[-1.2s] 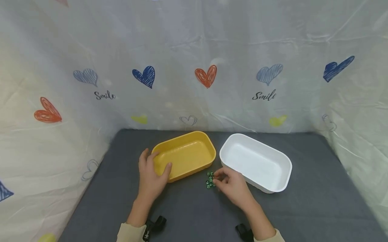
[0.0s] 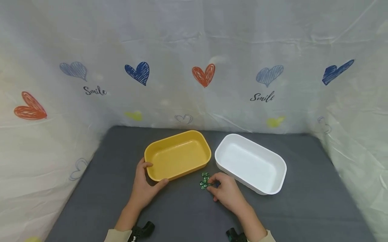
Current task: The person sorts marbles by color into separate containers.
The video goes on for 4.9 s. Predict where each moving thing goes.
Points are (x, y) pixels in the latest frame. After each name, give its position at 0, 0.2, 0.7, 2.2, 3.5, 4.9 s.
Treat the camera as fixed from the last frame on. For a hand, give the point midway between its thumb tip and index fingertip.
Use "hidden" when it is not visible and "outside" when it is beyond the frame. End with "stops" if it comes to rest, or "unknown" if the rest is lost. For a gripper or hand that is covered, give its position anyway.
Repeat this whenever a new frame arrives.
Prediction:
green glass marble: hidden hidden (208, 184) (195, 159) (196, 159) (157, 163)
right hand: (207, 187) (207, 187) (207, 186) (193, 159) (193, 159) (206, 174)

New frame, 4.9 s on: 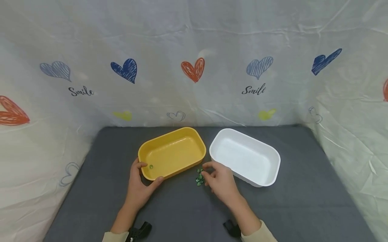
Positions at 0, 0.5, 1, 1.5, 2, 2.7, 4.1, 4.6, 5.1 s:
green glass marble: hidden hidden hidden hidden (204, 175) (204, 174) (189, 155) (150, 165) (150, 165)
right hand: (201, 171) (203, 176) (202, 174) (200, 176) (203, 177) (203, 175) (188, 155) stops

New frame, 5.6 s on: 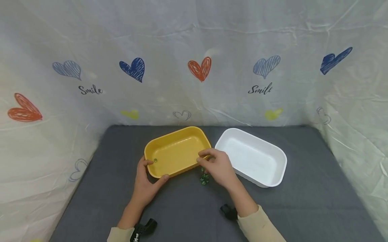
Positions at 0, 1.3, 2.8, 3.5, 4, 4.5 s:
green glass marble: hidden hidden (205, 182) (205, 180) (205, 174) (202, 159)
right hand: (196, 158) (204, 176) (203, 182) (203, 182) (204, 175) (200, 159)

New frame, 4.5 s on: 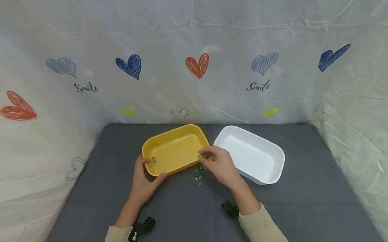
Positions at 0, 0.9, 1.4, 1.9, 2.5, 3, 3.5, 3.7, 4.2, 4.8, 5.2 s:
green glass marble: (200, 157) (193, 153) (155, 168) stops
right hand: (198, 157) (191, 153) (192, 154) (193, 153) (202, 162) (204, 165) (204, 166) (204, 168) stops

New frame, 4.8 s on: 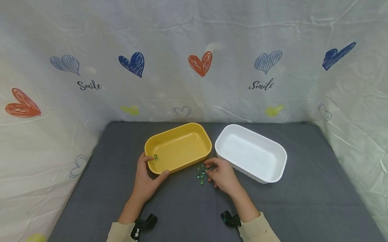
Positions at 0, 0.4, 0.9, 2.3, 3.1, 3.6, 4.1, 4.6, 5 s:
green glass marble: (206, 169) (206, 168) (204, 168) (199, 151) (197, 151) (182, 165) stops
right hand: (204, 168) (204, 168) (202, 168) (197, 152) (194, 152) (195, 153) (194, 153) (195, 158) (197, 161)

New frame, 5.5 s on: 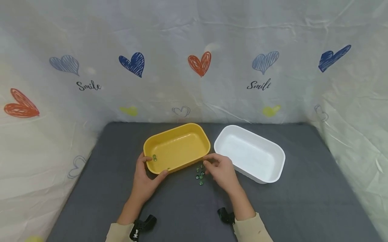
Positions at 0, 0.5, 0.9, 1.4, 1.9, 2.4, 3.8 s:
green glass marble: hidden hidden hidden (201, 164) (200, 165) (201, 165) (199, 149)
right hand: (202, 162) (200, 165) (200, 165) (199, 165) (199, 166) (199, 166) (196, 150)

